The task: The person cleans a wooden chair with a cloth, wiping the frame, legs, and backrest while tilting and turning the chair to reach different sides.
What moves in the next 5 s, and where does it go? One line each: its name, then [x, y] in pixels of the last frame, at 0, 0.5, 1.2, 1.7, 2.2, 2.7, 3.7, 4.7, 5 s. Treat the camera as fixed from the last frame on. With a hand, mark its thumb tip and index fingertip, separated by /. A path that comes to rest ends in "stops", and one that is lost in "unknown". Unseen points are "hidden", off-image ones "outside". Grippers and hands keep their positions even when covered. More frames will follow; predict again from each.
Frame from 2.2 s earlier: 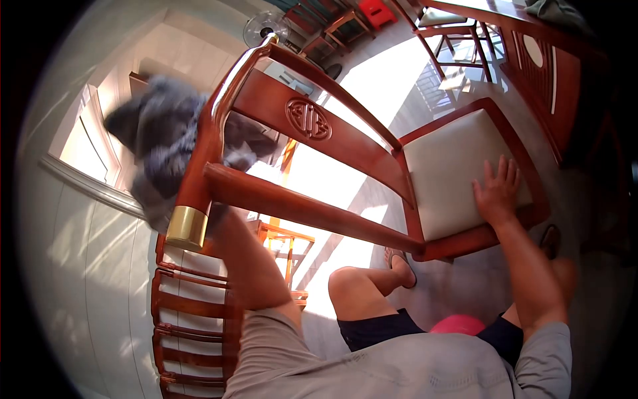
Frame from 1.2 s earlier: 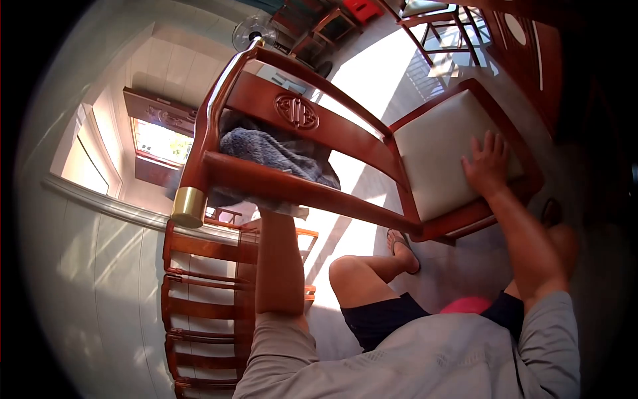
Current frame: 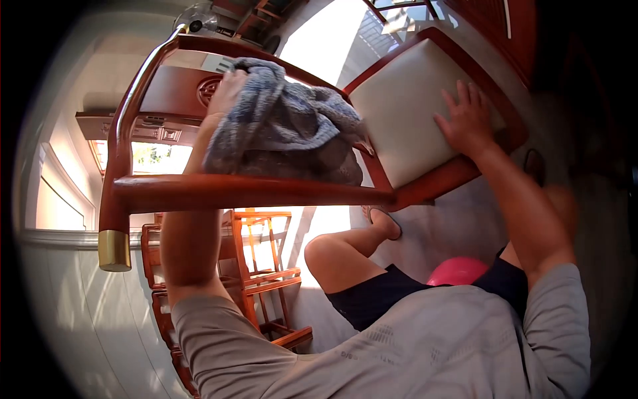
grey cleaning cloth: [284, 125] [381, 130] [398, 179] [371, 144] [350, 111] [351, 124] [343, 103] [339, 126] [337, 126]
left hand: [248, 88]/[243, 80] [359, 139]/[355, 136] [376, 197]/[372, 182] [364, 151]/[363, 141] [333, 109]/[336, 101] [340, 121]/[340, 112] [339, 94]/[336, 93] [348, 118]/[345, 114] [344, 120]/[341, 117]
right hand: [439, 114]/[447, 91] [440, 113]/[445, 90] [443, 111]/[446, 83] [446, 110]/[450, 84] [426, 113]/[446, 83] stops

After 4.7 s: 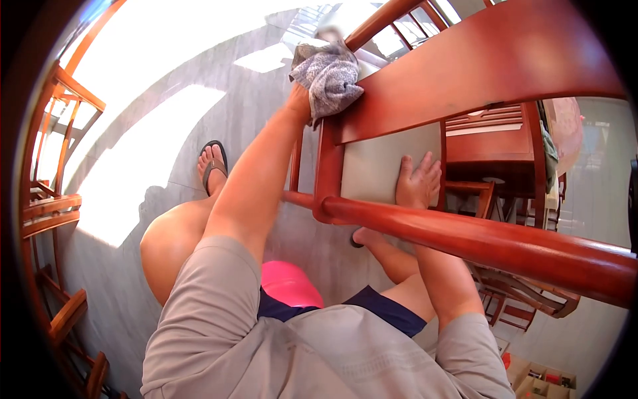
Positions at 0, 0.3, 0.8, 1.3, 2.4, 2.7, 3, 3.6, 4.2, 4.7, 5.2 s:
grey cleaning cloth: [327, 76] [329, 76] [332, 77] [313, 80] [311, 76] [329, 75] [328, 76] [327, 77] [327, 78] [323, 75] [332, 70]
left hand: [357, 87]/[347, 75] [352, 84]/[345, 75] [352, 85]/[357, 68] [336, 81]/[330, 72] [339, 59]/[337, 55] [344, 46]/[347, 50] [345, 52]/[343, 49] [343, 49]/[343, 48] [345, 55]/[346, 53] [343, 49]/[347, 52] [352, 55]/[343, 48]

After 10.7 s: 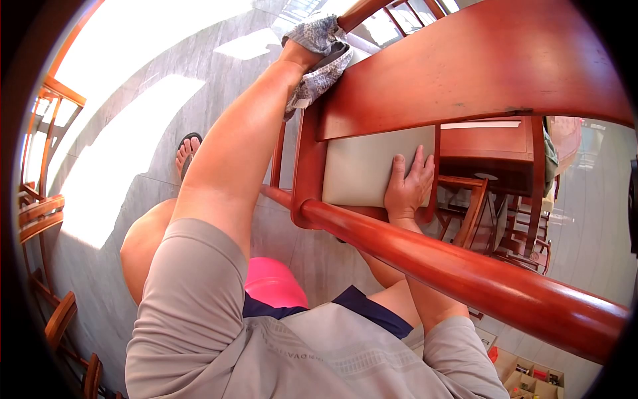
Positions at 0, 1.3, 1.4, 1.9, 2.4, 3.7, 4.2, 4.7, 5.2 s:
grey cleaning cloth: [322, 58] [319, 57] [320, 60] [322, 61] [323, 59] [317, 60] [323, 55] [318, 67] [314, 79]
left hand: [344, 37]/[339, 25] [340, 38]/[336, 26] [344, 38]/[340, 28] [347, 42]/[340, 32] [349, 42]/[338, 27] [339, 37]/[334, 35] [347, 41]/[337, 29] [344, 47]/[332, 31] [340, 61]/[340, 40]

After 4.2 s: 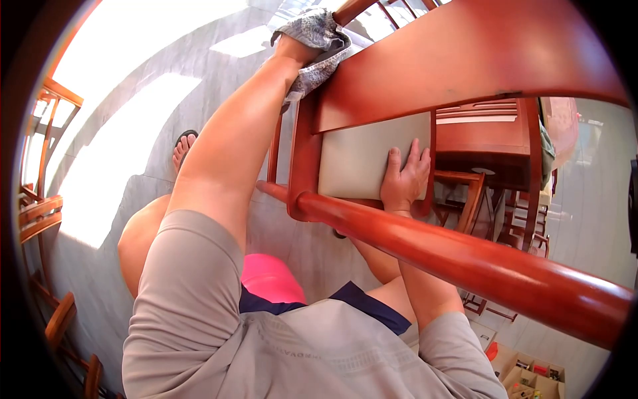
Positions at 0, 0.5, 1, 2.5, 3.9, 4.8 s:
grey cleaning cloth: [318, 50] [312, 61] [308, 73] [302, 64] [283, 216] [310, 56]
left hand: [341, 36]/[331, 25] [338, 41]/[326, 26] [334, 56]/[334, 35] [329, 56]/[331, 43] [313, 220]/[317, 206] [326, 36]/[329, 29]

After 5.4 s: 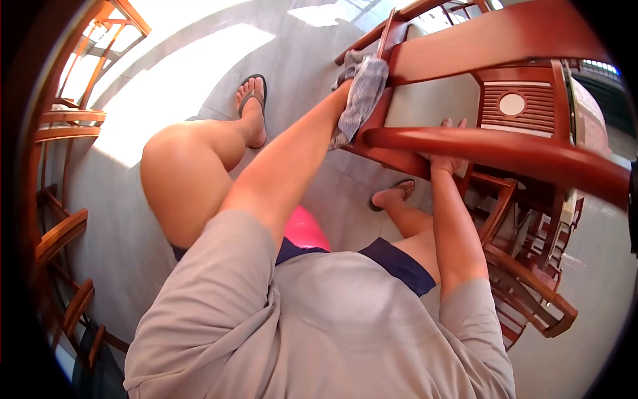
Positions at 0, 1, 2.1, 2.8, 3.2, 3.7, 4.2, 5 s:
grey cleaning cloth: [361, 92] [335, 158] [382, 251] [457, 270] [438, 261] [430, 246] [441, 243] [516, 241]
red wooden chair with beige seat: [424, 85] [499, 152] [534, 225] [534, 225] [495, 141] [482, 156] [473, 146] [512, 174]
left hand: [381, 89]/[385, 81] [346, 132]/[364, 133] [410, 258]/[419, 234] unknown
right hand: [442, 123]/[462, 119] [430, 169]/[437, 147] [414, 239]/[414, 208] [446, 264]/[456, 253] [431, 250]/[437, 243] [421, 232]/[416, 237] [428, 235]/[425, 239] [535, 228]/[528, 224]

